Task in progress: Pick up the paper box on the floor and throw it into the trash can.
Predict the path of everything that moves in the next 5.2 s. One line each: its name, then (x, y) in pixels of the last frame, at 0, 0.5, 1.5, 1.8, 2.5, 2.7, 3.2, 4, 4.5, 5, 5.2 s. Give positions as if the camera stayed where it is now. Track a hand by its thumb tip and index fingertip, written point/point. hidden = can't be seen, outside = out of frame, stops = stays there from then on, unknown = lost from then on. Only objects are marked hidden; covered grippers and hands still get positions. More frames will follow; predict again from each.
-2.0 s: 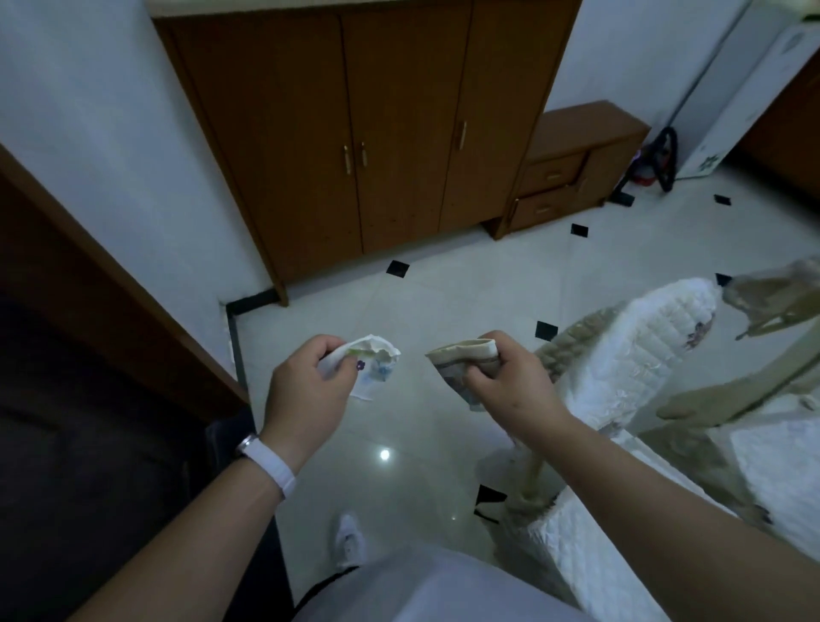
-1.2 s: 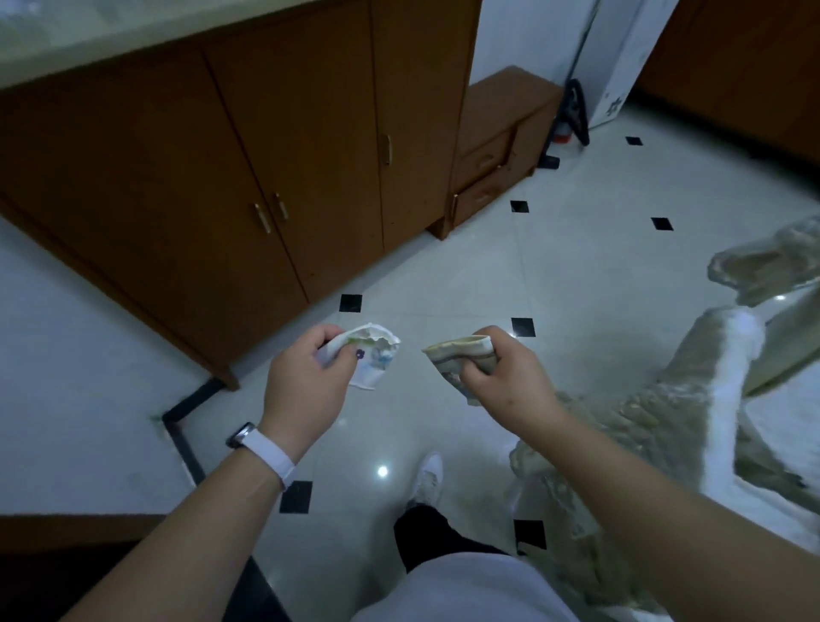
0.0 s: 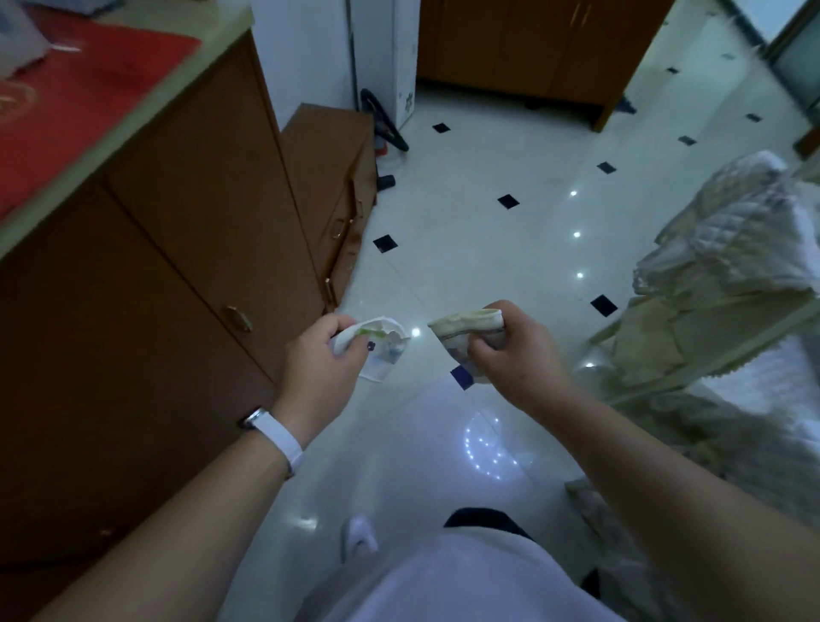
flattened white floral paper cup: (378, 346) (419, 237) (545, 105) (559, 69) (638, 39) (673, 26) (699, 20) outside outside outside outside
flattened beige striped paper cup: (464, 337) (483, 249) (587, 120) (601, 78) (667, 56) (702, 41) (731, 36) (777, 5) outside outside outside
left hand: (363, 337)/(364, 341) (408, 228)/(408, 227) (539, 98)/(539, 97) (556, 62)/(555, 63) (634, 34)/(637, 30) (670, 19)/(671, 18) (697, 14)/(698, 14) outside outside outside outside
right hand: (481, 339)/(479, 334) (497, 254)/(494, 247) (593, 120)/(594, 120) (608, 79)/(609, 79) (671, 60)/(674, 54) (706, 44)/(708, 39) (736, 39)/(738, 34) (781, 7)/(783, 3) outside outside outside

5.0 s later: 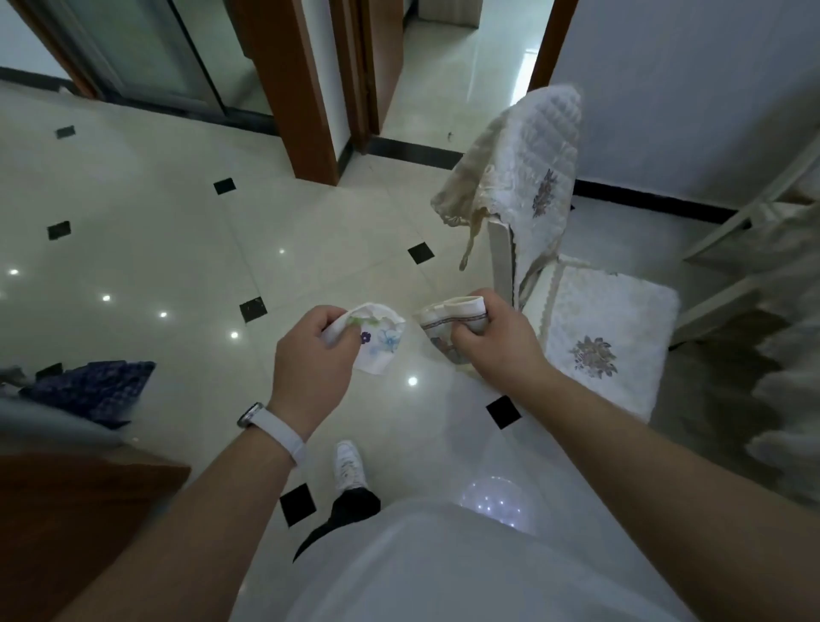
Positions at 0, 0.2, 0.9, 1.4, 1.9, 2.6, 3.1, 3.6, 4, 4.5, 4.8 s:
flattened white floral paper cup: (373, 336) (341, 250) (371, 99) (442, 19) outside outside outside outside (581, 59) (555, 143) (545, 161)
flattened beige striped paper cup: (448, 324) (409, 242) (445, 98) (498, 40) outside outside outside (614, 2) (591, 68) (561, 148) (550, 165)
left hand: (353, 324)/(357, 328) (324, 240)/(324, 243) (362, 89)/(363, 87) (436, 8)/(438, 7) outside outside outside outside (583, 56)/(583, 56) (557, 140)/(558, 140) (545, 158)/(546, 160)
right hand: (461, 322)/(456, 315) (416, 238)/(413, 230) (449, 95)/(450, 85) (502, 35)/(507, 29) outside outside outside (613, 13)/(617, 6) (588, 75)/(591, 74) (559, 152)/(558, 154) (547, 168)/(548, 172)

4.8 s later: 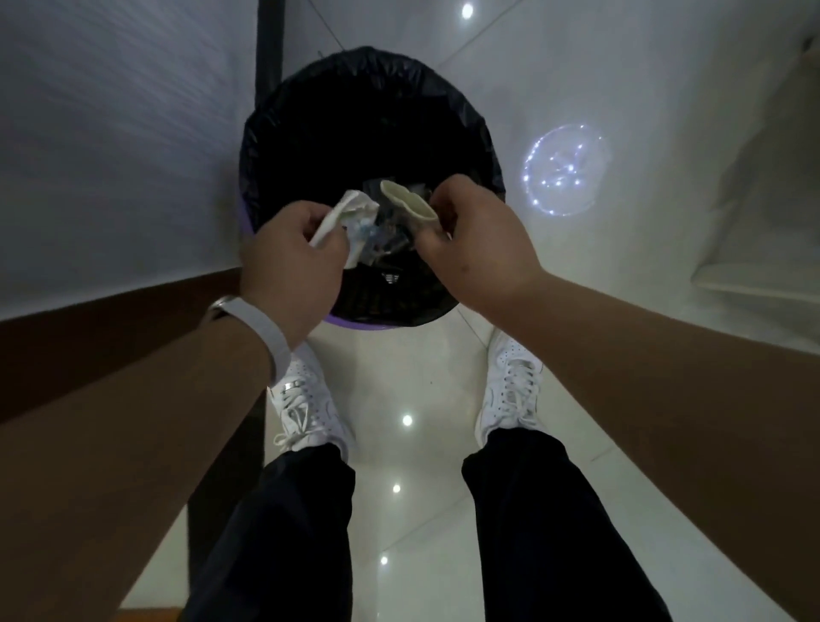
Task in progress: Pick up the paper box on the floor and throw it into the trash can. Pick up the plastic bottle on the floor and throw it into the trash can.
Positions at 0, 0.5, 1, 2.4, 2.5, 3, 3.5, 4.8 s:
left hand: (339, 223)/(341, 218) (363, 238)/(340, 169) unknown
right hand: (419, 221)/(432, 214) (528, 224)/(531, 189) unknown

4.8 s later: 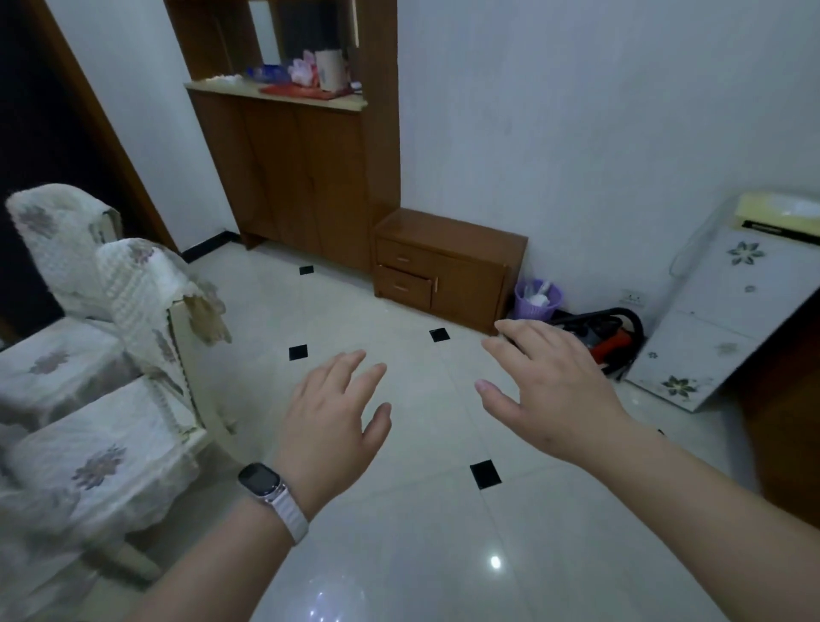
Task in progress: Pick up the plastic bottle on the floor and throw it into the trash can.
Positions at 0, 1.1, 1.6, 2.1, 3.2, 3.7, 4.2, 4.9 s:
left hand: (380, 407)/(373, 373) (378, 200)/(368, 190) (332, 163)/(323, 156) (275, 127)/(266, 122) (194, 93)/(184, 91) (118, 84)/(106, 80) (83, 80)/(68, 78) (32, 85)/(15, 83)
right hand: (485, 382)/(496, 349) (421, 186)/(417, 179) (364, 154)/(362, 148) (303, 126)/(300, 119) (217, 87)/(213, 86) (149, 72)/(147, 73) (110, 75)/(103, 75) (53, 75)/(42, 76)

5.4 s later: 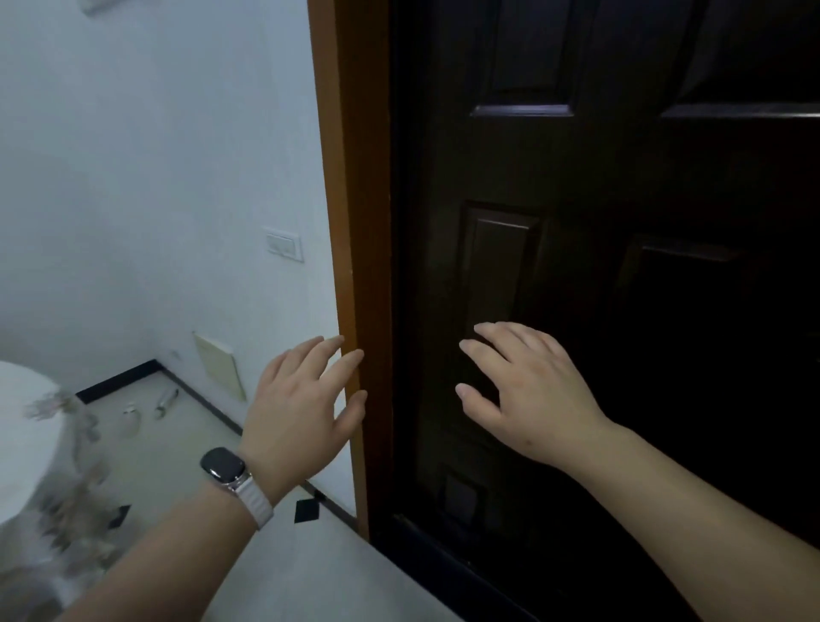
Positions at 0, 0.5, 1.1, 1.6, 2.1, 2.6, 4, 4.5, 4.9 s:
left hand: (362, 393)/(353, 360) (285, 346)/(274, 325) (228, 314)/(206, 305) (134, 306)/(121, 301) (69, 289)/(59, 287) (44, 278)/(33, 278) (21, 264)/(17, 260) (27, 263)/(22, 264) (50, 292)/(48, 295)
right hand: (460, 387)/(464, 351) (350, 326)/(350, 307) (286, 295)/(279, 289) (192, 290)/(191, 284) (124, 277)/(128, 273) (90, 268)/(92, 266) (49, 256)/(54, 256) (53, 265)/(56, 265) (78, 287)/(85, 289)

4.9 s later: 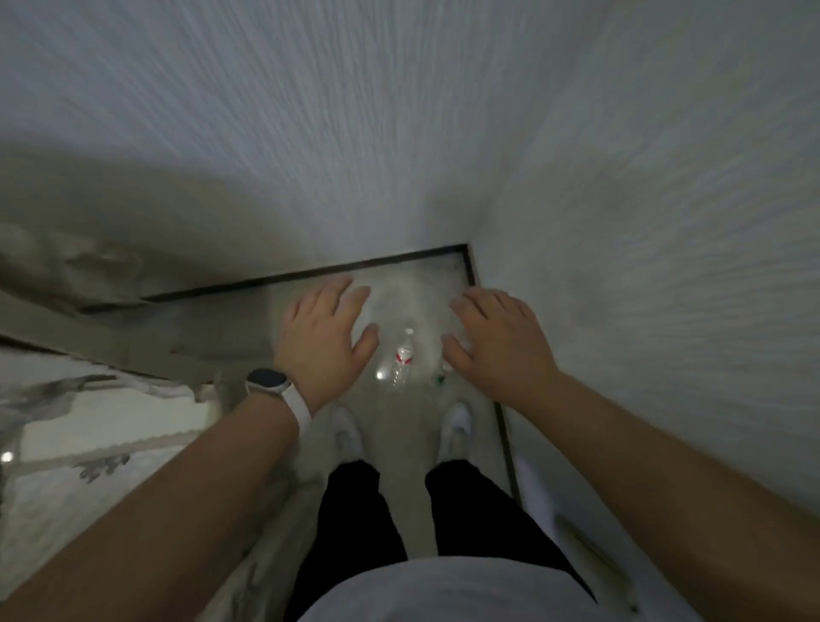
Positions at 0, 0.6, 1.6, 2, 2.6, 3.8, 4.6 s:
clear bottle with white cap and red-white label: (404, 357) (404, 357) (401, 360) (395, 342) (370, 332) outside outside
clear squarish bottle with green cap: (446, 368) (446, 368) (452, 356) (452, 340) (426, 318) outside outside
left hand: (371, 324)/(360, 292) (400, 361)/(390, 351) (410, 369)/(397, 361) (408, 353)/(393, 343) (396, 343)/(370, 332) outside outside
right hand: (449, 333)/(459, 310) (447, 345)/(455, 335) (440, 359)/(463, 351) (439, 346)/(464, 331) (415, 336)/(432, 302) outside outside

